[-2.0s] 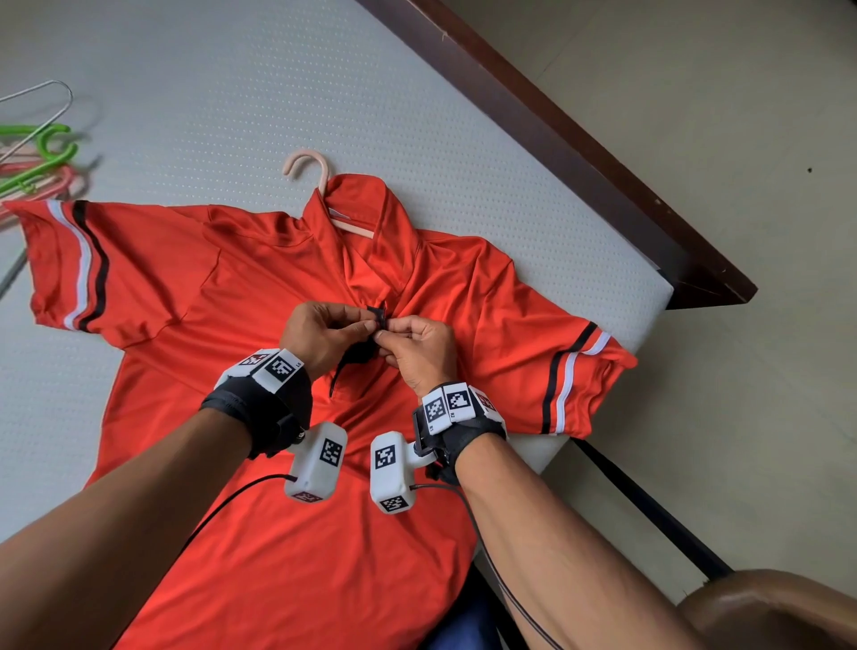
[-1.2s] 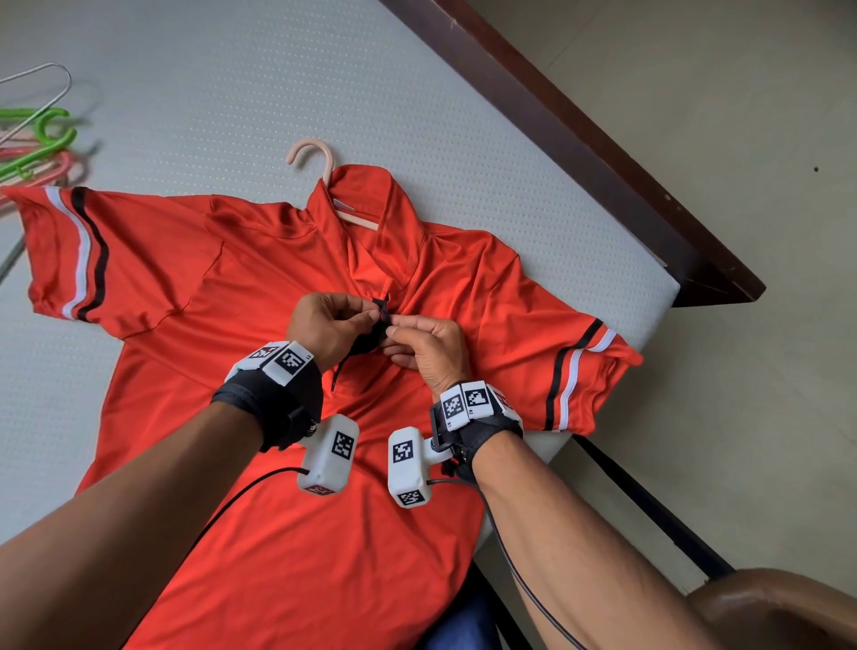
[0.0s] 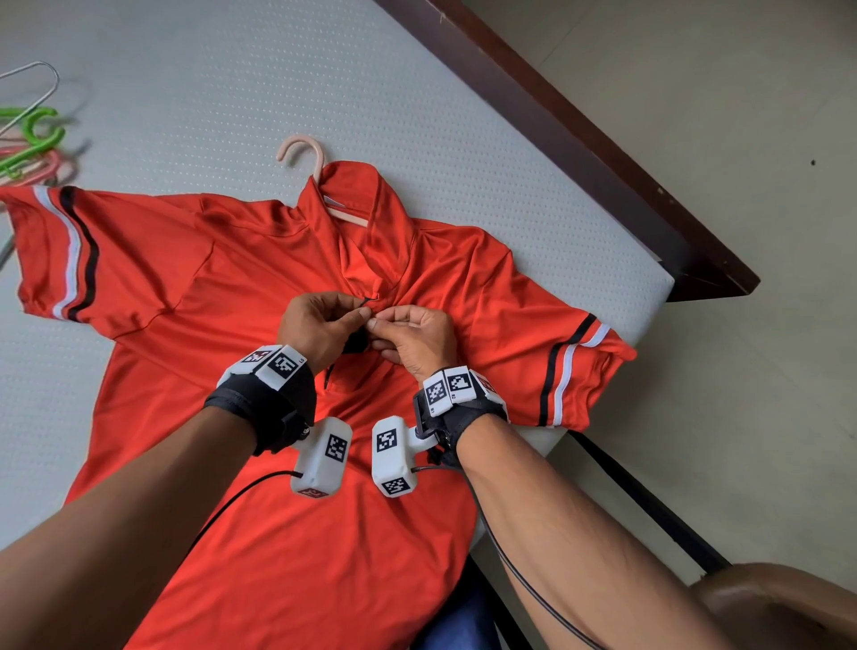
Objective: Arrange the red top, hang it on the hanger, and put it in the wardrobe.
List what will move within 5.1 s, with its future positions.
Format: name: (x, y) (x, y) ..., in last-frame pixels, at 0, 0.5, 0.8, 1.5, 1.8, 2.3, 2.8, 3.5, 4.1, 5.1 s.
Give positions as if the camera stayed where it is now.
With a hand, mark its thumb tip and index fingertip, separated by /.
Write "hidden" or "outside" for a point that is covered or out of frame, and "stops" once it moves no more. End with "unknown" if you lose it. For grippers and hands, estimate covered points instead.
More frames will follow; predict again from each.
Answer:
pale pink plastic hanger: (319, 172) (319, 172) (319, 172) (319, 172) (315, 175) (318, 178) (252, 47) hidden hidden hidden
left hand: (369, 310)/(369, 313) (364, 315)/(368, 321) (359, 313)/(363, 315) (344, 335)/(341, 324) (340, 326)/(338, 314) (327, 318)/(321, 283) (231, 267)/(189, 177) unknown
right hand: (367, 322)/(374, 321) (368, 325)/(373, 328) (369, 322)/(373, 327) (438, 278)/(429, 227) (489, 234)/(467, 197) (451, 247)/(453, 246) (537, 189)/(512, 160) unknown

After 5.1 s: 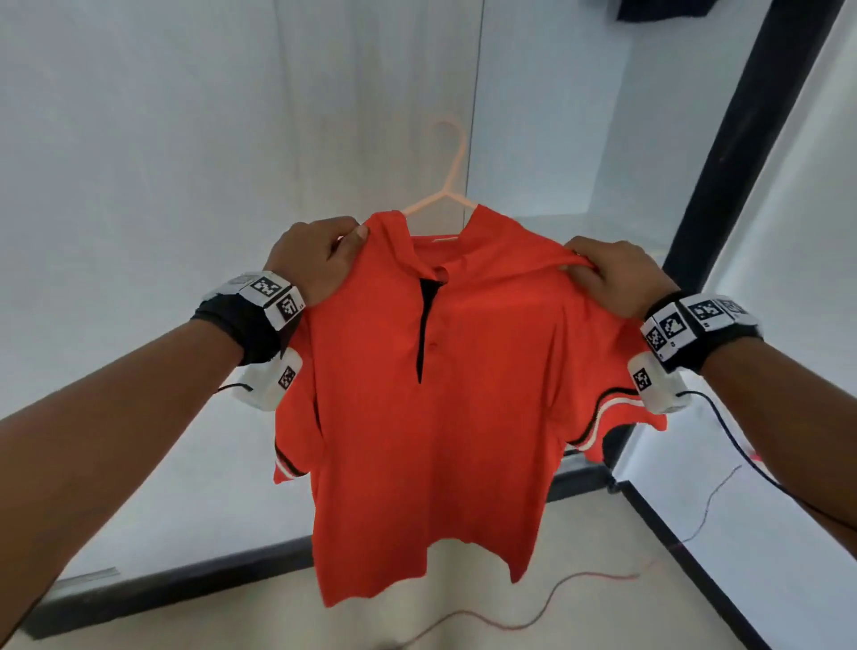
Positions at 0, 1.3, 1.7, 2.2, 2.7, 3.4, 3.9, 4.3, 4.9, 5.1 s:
red polo top: (435, 395) (638, 146) (602, 38) outside outside (624, 20) (597, 79) hidden hidden hidden
pale pink plastic hanger: (449, 185) outside outside outside outside outside hidden hidden hidden hidden
left hand: (360, 228)/(350, 256) (610, 15)/(601, 14) outside outside outside (643, 26)/outside (689, 141)/(694, 135) (703, 349)/(706, 352) (815, 591)/(817, 596) outside
right hand: (565, 266)/(559, 264) (745, 23)/(743, 22) outside outside outside outside (729, 134)/(728, 143) (725, 389)/(724, 395) outside outside

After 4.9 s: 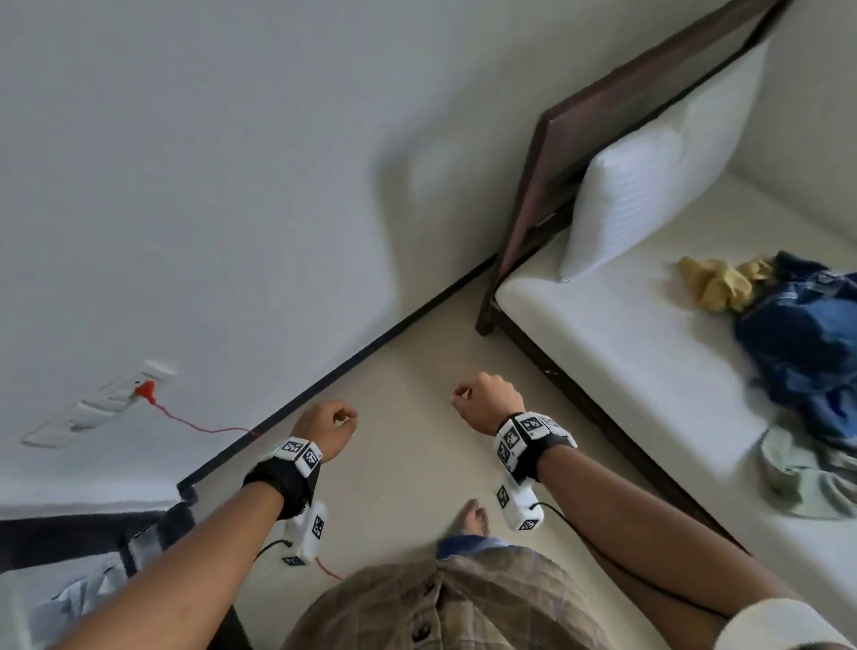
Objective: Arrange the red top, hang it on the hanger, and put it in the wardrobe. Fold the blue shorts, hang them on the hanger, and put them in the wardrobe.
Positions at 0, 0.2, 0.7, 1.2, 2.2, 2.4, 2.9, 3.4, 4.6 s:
blue athletic shorts: (806, 342) (806, 342) (806, 342) (828, 337) (845, 288) outside (846, 282) outside outside
left hand: (351, 427)/(354, 424) (453, 370)/(459, 370) (634, 311)/(639, 314) (679, 317)/(679, 315) (807, 319)/(816, 280) outside outside (856, 280)/outside outside
right hand: (452, 401)/(450, 403) (557, 379)/(550, 385) (717, 356)/(710, 360) (804, 355)/(826, 365) outside outside outside outside outside

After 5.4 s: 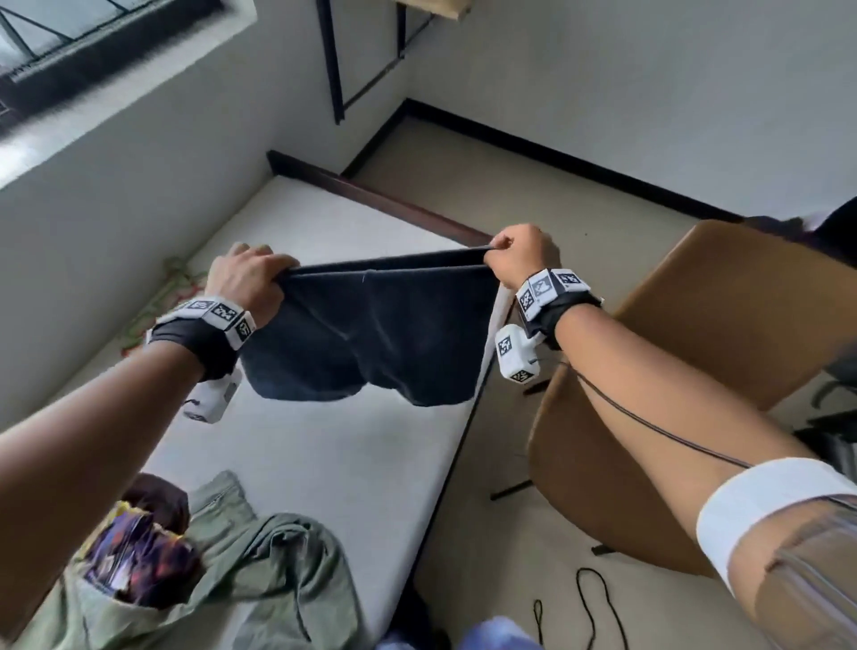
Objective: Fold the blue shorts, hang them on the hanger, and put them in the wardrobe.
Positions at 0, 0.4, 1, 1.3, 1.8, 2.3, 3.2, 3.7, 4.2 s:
blue athletic shorts: (371, 328) (366, 269) (370, 400) (370, 400) (370, 400) (368, 408) (374, 417) (363, 421) (334, 421)
left hand: (273, 288)/(298, 272) (284, 311)/(314, 278) (303, 507)/(312, 476) (316, 458)/(319, 452) (305, 355)/(305, 341) (300, 334)/(295, 328) (398, 329)/(409, 317) (387, 315)/(392, 315) (417, 351)/(408, 352)
right hand: (490, 261)/(489, 259) (470, 291)/(462, 272) (430, 481)/(439, 471) (431, 439)/(437, 444) (375, 343)/(365, 330) (363, 325)/(350, 324) (439, 332)/(435, 321) (453, 318)/(451, 318) (458, 346)/(471, 334)

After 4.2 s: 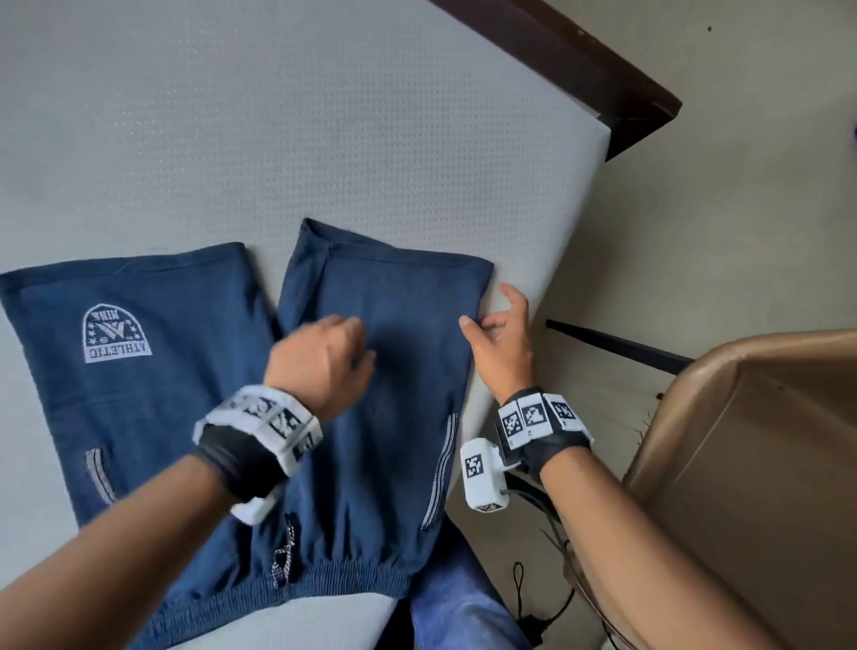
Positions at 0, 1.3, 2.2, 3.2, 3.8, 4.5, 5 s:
blue athletic shorts: (261, 415) (261, 415) (222, 376) (243, 430) (263, 432) (268, 429) (255, 424)
left hand: (373, 353)/(353, 352) (96, 597)/(69, 557) (92, 625)/(139, 540) (94, 487)/(121, 491) (198, 537)/(170, 464) (219, 526)/(176, 451) (239, 569)/(215, 491)
right hand: (464, 320)/(493, 289) (24, 401)/(20, 348) (295, 573)/(229, 547) (242, 428)/(266, 438) (304, 455)/(281, 417) (314, 451)/(309, 393) (333, 511)/(272, 458)

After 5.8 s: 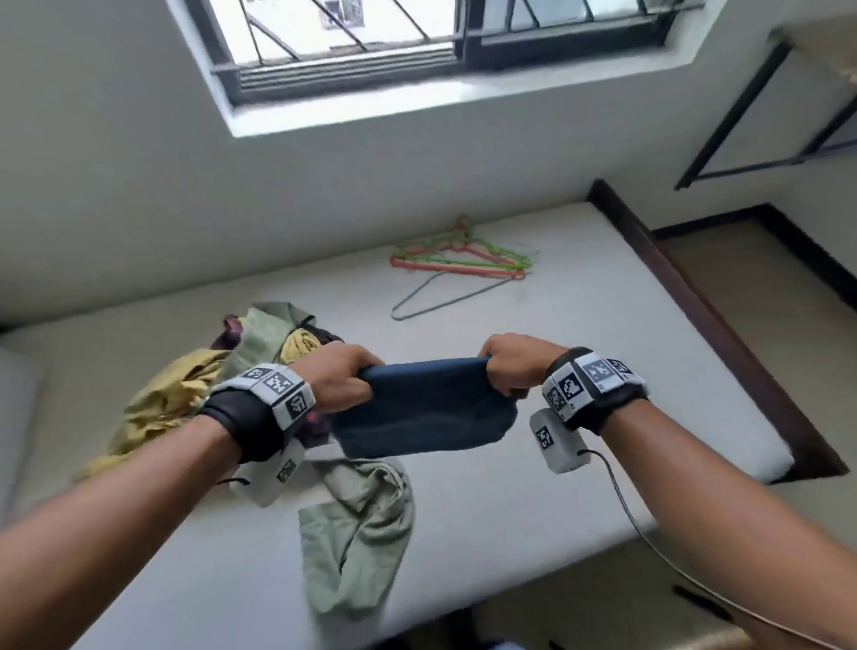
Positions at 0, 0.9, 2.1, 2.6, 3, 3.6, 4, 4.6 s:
blue athletic shorts: (424, 405) outside (465, 394) stops
pale grey hanger: (449, 293) (449, 293) (449, 293) (449, 293) (432, 298) (455, 356) (475, 348) (536, 342)
left hand: (363, 389)/(379, 395) outside (429, 445)/(425, 428) (441, 425)/(410, 389) (441, 425)/(411, 391) (454, 403)/(447, 386) (463, 404)/(458, 383) (465, 375)/(462, 353)
right hand: (515, 387)/(502, 389) outside (509, 408)/(499, 403) (468, 319)/(450, 302) (453, 309)/(455, 310) (505, 346)/(506, 337) (528, 333)/(523, 339) (581, 353)/(578, 364)

